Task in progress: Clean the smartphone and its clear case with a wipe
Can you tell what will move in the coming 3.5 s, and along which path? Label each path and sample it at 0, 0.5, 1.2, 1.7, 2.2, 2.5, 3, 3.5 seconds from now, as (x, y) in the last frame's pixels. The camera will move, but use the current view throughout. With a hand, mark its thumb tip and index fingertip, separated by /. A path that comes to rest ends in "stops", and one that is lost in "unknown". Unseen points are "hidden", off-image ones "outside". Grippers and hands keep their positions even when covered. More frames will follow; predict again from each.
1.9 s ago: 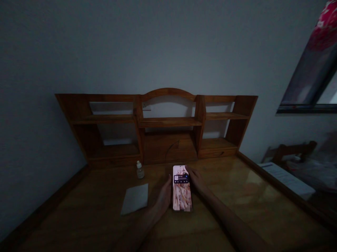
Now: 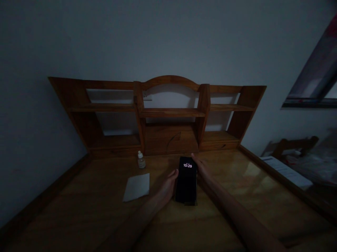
black smartphone: (187, 180) (187, 181) (187, 181) (179, 168) (176, 173) stops
clear phone case: (187, 180) (187, 181) (187, 181) (179, 168) (176, 173) stops
left hand: (181, 170)/(185, 169) (181, 170)/(185, 169) (180, 170)/(184, 169) (167, 159)/(171, 161) (162, 157)/(166, 162) (161, 159)/(166, 163) (161, 159)/(167, 162) (162, 163)/(165, 163)
right hand: (192, 155)/(190, 163) (195, 156)/(191, 164) (193, 155)/(186, 163) (180, 166)/(178, 167) (177, 172)/(177, 172) stops

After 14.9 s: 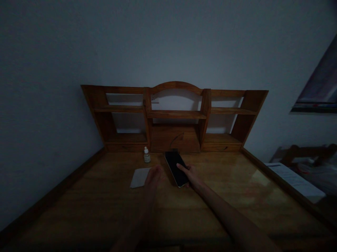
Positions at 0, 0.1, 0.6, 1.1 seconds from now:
left hand: (162, 172)/(161, 167) (161, 157)/(164, 157) (167, 151)/(176, 157) (172, 158)/(173, 157)

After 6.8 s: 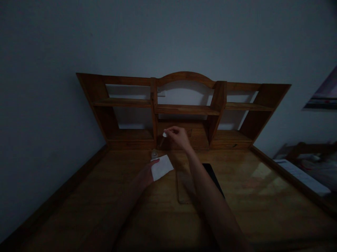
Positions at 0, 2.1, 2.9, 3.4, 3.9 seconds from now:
white wipe: hidden (162, 166) (162, 168) (165, 164) (197, 154)
white dropper cap: (165, 134) (156, 142) (154, 147) stops
right hand: (165, 131)/(165, 133) (155, 139)/(155, 140) (153, 148)/(155, 147) (171, 138)/(173, 144) (197, 151)/(197, 156)

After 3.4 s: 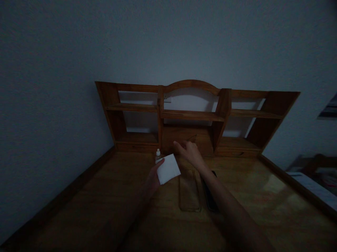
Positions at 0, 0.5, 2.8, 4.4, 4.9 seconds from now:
clear phone case: (189, 190) (189, 190) (185, 183) (184, 177) (183, 176)
white wipe: (168, 169) (200, 160) (189, 164) (182, 173) (184, 178)
left hand: (165, 160)/(169, 159) (189, 167)/(186, 164) (182, 163)/(194, 167) (181, 161)/(188, 157) (179, 162)/(183, 157)
right hand: (175, 143)/(177, 148) (201, 157)/(200, 162) (194, 174)/(188, 161) (185, 187)/(177, 173) (192, 189)/(182, 180)

